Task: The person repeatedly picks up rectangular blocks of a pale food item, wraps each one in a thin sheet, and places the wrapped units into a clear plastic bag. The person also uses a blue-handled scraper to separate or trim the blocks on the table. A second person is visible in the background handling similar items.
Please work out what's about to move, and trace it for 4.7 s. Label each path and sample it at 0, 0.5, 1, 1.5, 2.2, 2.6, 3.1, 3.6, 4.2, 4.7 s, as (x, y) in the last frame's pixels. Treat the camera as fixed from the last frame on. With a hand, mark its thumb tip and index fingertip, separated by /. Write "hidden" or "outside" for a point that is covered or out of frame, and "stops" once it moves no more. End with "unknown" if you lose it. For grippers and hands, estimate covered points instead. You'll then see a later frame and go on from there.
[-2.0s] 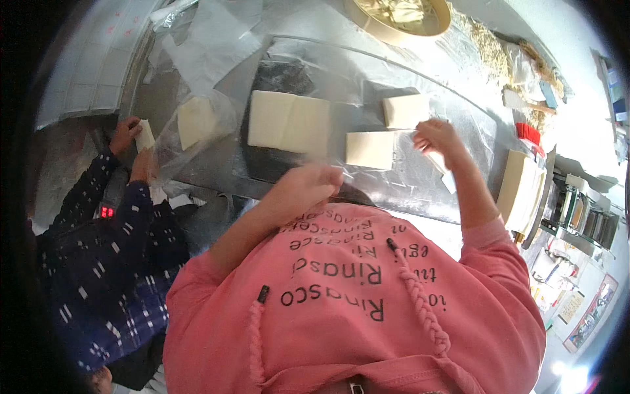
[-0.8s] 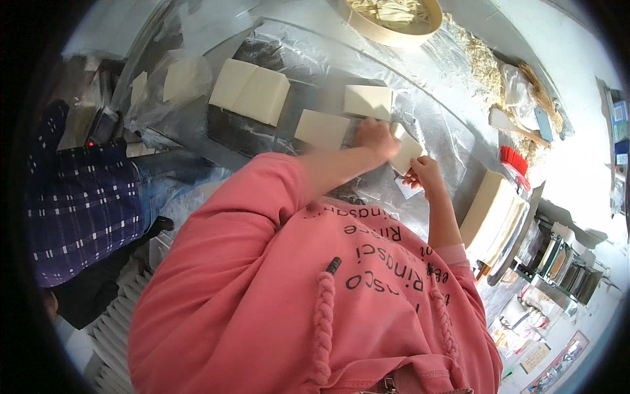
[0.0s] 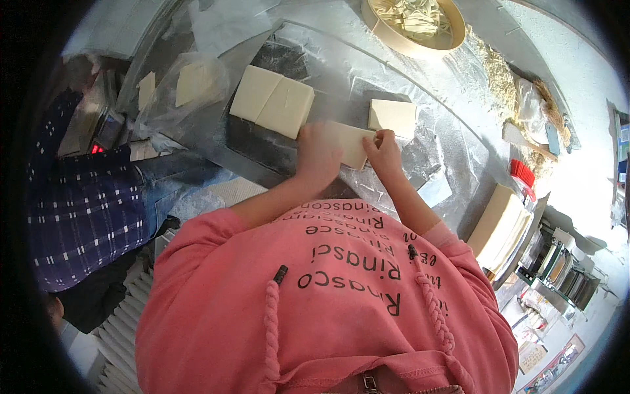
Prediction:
stack of pale dough sheets: (349, 147) (353, 151) (353, 144) (350, 144) (340, 143) (403, 146) (459, 109) (453, 113) (470, 106) (453, 116)
small stack of pale dough sheets: (394, 118) (403, 117) (371, 145) hidden hidden hidden hidden hidden hidden hidden
left hand: (338, 143)/(328, 127) (387, 111)/(381, 108) (353, 131)/(341, 124) (343, 141)/(331, 137) (358, 135)/(351, 135) (422, 140)/(417, 113) (415, 73)/(433, 95) (431, 75)/(452, 89) (423, 77)/(430, 94) (448, 54)/(474, 83)
right hand: (368, 139)/(380, 138) (407, 124)/(414, 125) (376, 145)/(369, 146) (365, 151)/(369, 150) (363, 148)/(371, 147) (457, 153)/(430, 134) (457, 109)/(454, 97) (449, 105)/(456, 101) (455, 98)/(456, 89) (464, 85)/(466, 69)

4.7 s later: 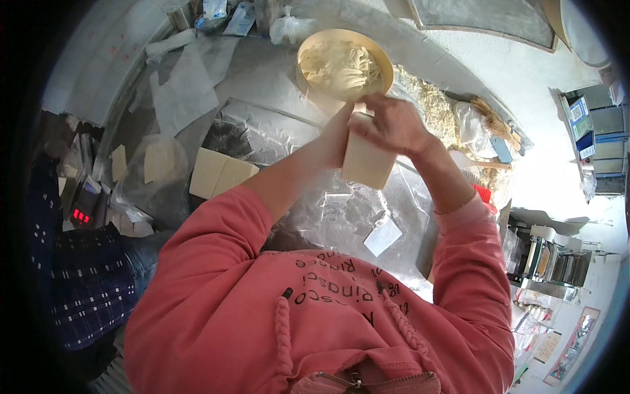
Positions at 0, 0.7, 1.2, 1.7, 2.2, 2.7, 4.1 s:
stack of pale dough sheets: (369, 155) (360, 147) (362, 144) (376, 140) (358, 172) (343, 161) (189, 170)
clear plastic bag with dough sheets: (156, 169) (156, 169) (156, 169) (156, 169) (156, 169) (156, 169) (184, 170)
left hand: (350, 95)/(385, 116) (341, 121)/(357, 133) (336, 118)/(365, 121) (337, 120)/(362, 124) (344, 103)/(372, 132) (317, 140)/(347, 139) (158, 183)/(150, 175)
right hand: (363, 124)/(368, 106) (367, 116)/(362, 123) (354, 134)/(357, 122) (378, 123)/(375, 110) (362, 144)/(354, 138) (391, 183)/(357, 167) (160, 170)/(169, 161)

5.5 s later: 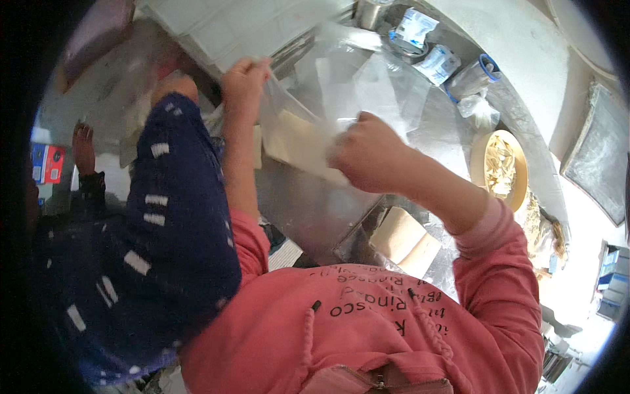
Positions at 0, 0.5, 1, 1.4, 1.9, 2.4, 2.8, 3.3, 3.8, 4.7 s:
stack of pale dough sheets: (307, 148) (284, 97) (284, 97) hidden hidden hidden hidden hidden hidden hidden
clear plastic bag with dough sheets: (305, 136) (286, 106) stops
clear plastic bag: (369, 98) (358, 116) (356, 171) (335, 201) (325, 203) (317, 206) (325, 226) (330, 237) (317, 222) (322, 191)
left hand: (264, 65)/(265, 69) (314, 165)/(309, 157) (302, 178)/(332, 176) (300, 217)/(307, 211) (284, 204)/(291, 206) (303, 209)/(305, 211) (320, 206)/(320, 212) (308, 211)/(315, 195) (267, 197)/(271, 190) (334, 194)/(325, 191)
right hand: (349, 165)/(348, 162) (388, 131)/(394, 127) (340, 213)/(340, 198) (332, 241)/(332, 223) (337, 236)/(336, 217) (327, 228)/(328, 221) (322, 229)/(327, 230) (340, 242)/(346, 238) (353, 218)/(351, 212) (430, 198)/(428, 183)

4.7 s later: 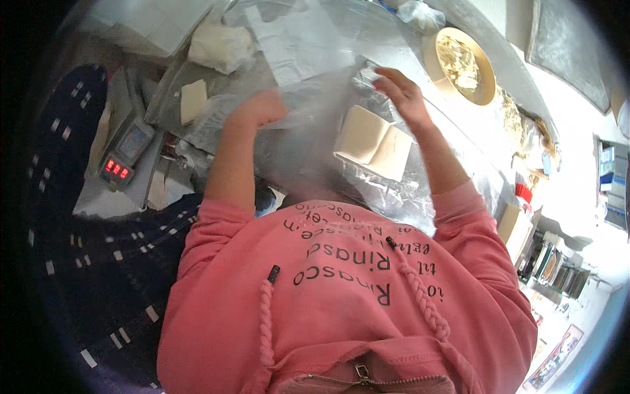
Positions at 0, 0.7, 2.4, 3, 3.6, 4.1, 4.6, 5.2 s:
clear plastic bag: (271, 113) (261, 135) (261, 135) (261, 135) (261, 135) (261, 135) (257, 144) (252, 154)
thick stack of pale dough sheets: (391, 153) (424, 171) (493, 149) (490, 162) (493, 155) (494, 191) (419, 186) (403, 199)
left hand: (283, 112)/(275, 115) (411, 166)/(403, 166) (466, 123)/(472, 129) (475, 124)/(488, 145) (460, 122)/(465, 133) (485, 131)/(494, 162) (423, 174)/(419, 159) (286, 163)/(276, 136)
right hand: (381, 84)/(376, 72) (412, 160)/(407, 167) (494, 140)/(491, 130) (513, 137)/(509, 125) (505, 135)/(493, 128) (491, 161)/(493, 159) (436, 109)/(409, 129) (407, 173)/(385, 153)

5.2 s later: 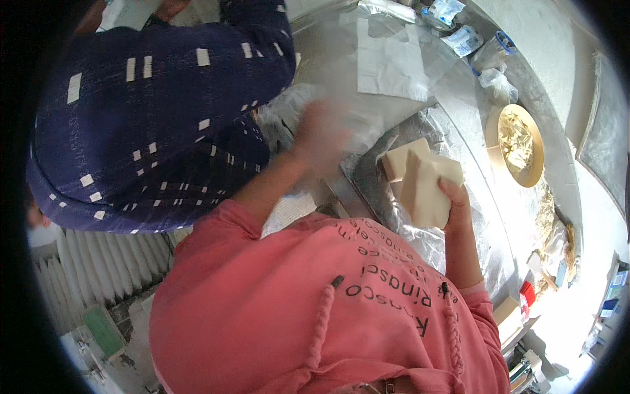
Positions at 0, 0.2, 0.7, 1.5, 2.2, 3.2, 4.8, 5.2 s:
clear plastic bag: (320, 118) (341, 103) (353, 100) (357, 94) (351, 114) (335, 98) (337, 91) (337, 91)
thick stack of pale dough sheets: (431, 187) (406, 153) (357, 126) (368, 94) (370, 115) (359, 103) (347, 92) (347, 92)
thick stack of pale dough sheets: (402, 160) (402, 160) (402, 160) (402, 160) (402, 160) (402, 160) (448, 162) (489, 206)
left hand: (345, 133)/(349, 106) (294, 87)/(309, 67) (333, 74)/(327, 73) (321, 109)/(327, 95) (329, 86)/(333, 93) (325, 60)/(337, 79) (452, 170)/(444, 144) (502, 206)/(494, 191)
right hand: (442, 178)/(429, 162) (408, 144)/(402, 129) (356, 111)/(345, 107) (372, 83)/(365, 81) (369, 100)/(373, 105) (353, 94)/(361, 93) (462, 164)/(440, 161) (512, 200)/(489, 192)

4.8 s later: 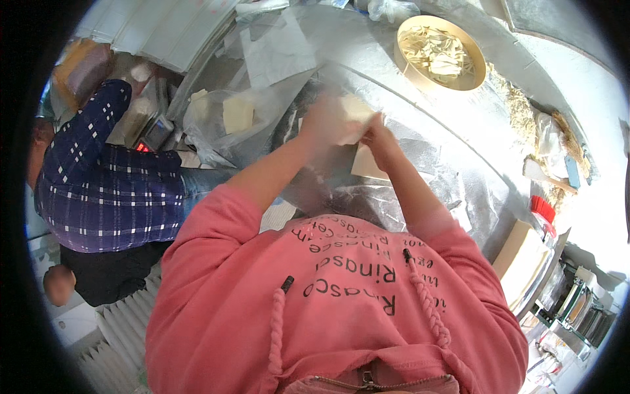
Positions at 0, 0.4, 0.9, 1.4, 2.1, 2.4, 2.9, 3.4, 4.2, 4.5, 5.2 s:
clear plastic bag: (234, 118) (234, 118) (234, 118) (234, 118) (234, 118) (234, 118) (234, 118) (234, 118) (247, 115) (245, 114) (257, 110)
thick stack of pale dough sheets: (350, 118) (423, 140) (451, 131) (466, 148) (442, 138) (434, 135) (372, 145) (219, 132) (256, 100) (252, 91) (281, 93)
left hand: (355, 125)/(335, 104) (434, 133)/(422, 122) (427, 96)/(457, 113) (443, 81)/(458, 117) (441, 109)/(439, 123) (411, 96)/(438, 117) (339, 101)/(378, 124) (202, 138)/(224, 120) (221, 103)/(229, 106) (242, 113)/(238, 103) (261, 138)/(259, 122)
right hand: (376, 111)/(356, 120) (455, 120)/(426, 123) (461, 105)/(453, 102) (456, 117)/(454, 110) (461, 116)/(459, 118) (447, 122)/(457, 103) (333, 122)/(340, 112) (212, 91)/(229, 96) (247, 89)/(257, 93) (249, 79)/(253, 83) (280, 82)/(283, 85)

